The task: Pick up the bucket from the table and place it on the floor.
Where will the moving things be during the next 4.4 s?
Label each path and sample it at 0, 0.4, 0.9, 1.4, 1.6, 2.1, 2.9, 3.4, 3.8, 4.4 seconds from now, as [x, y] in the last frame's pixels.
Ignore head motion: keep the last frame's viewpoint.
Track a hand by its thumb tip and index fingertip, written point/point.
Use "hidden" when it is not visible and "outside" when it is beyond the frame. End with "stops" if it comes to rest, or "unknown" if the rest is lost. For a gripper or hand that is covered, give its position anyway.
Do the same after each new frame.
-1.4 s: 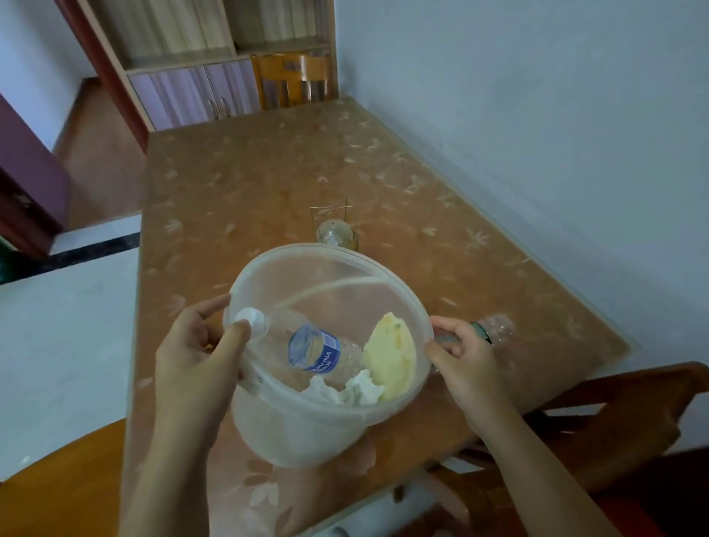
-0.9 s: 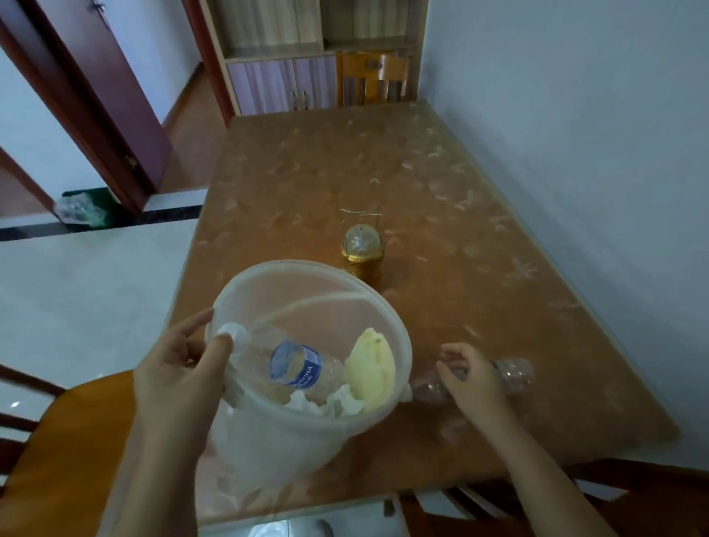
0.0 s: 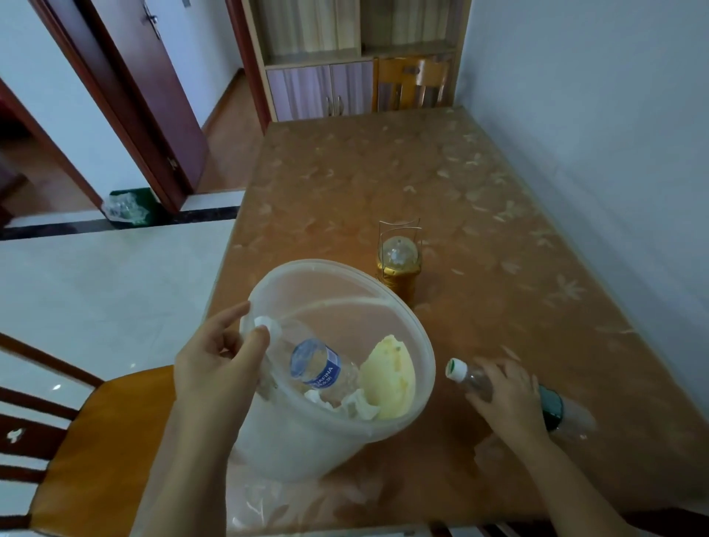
translucent plastic bucket: [330, 363] [375, 343] [397, 341] [393, 336] [393, 340] [395, 345] [366, 331] [362, 387] [322, 496] outside
clear plastic bottle with green label: [526, 401] [547, 354] [581, 267] [502, 291] [481, 294] [436, 316] [381, 294] [364, 363] outside outside
left hand: [260, 323]/[252, 297] [315, 293]/[315, 274] [339, 282]/[336, 265] [331, 283]/[328, 264] [329, 285]/[327, 268] [320, 291]/[320, 270] [290, 292]/[290, 272] [283, 340]/[281, 319] [220, 422]/[213, 407] outside
right hand: [468, 394]/[474, 357] [518, 331]/[557, 303] [573, 252]/[703, 195] [537, 267]/[621, 240] [526, 281]/[592, 270] [488, 298]/[527, 281] [474, 335]/[476, 318] [483, 414]/[477, 392] outside/[494, 513] outside

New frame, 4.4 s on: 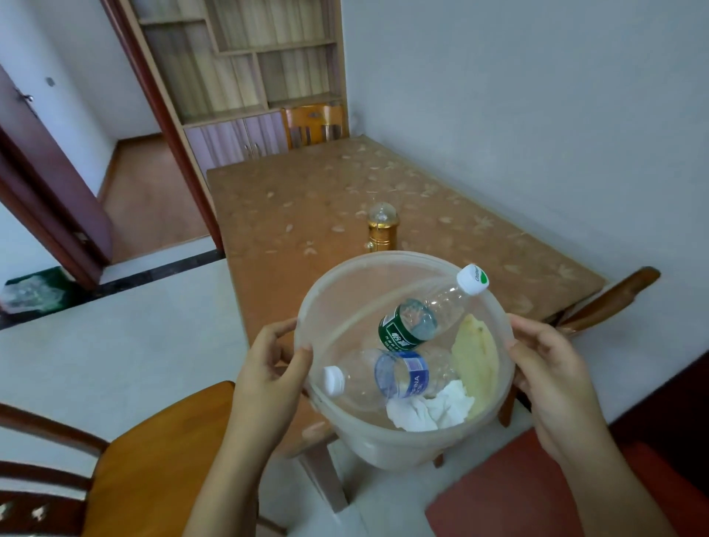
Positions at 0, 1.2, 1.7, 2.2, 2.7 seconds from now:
translucent plastic bucket: [403, 354] outside outside outside outside
clear plastic bottle with green label: [427, 313] outside outside outside outside
left hand: [310, 340]/[306, 321] outside outside outside outside
right hand: [504, 340]/[497, 318] outside outside outside outside

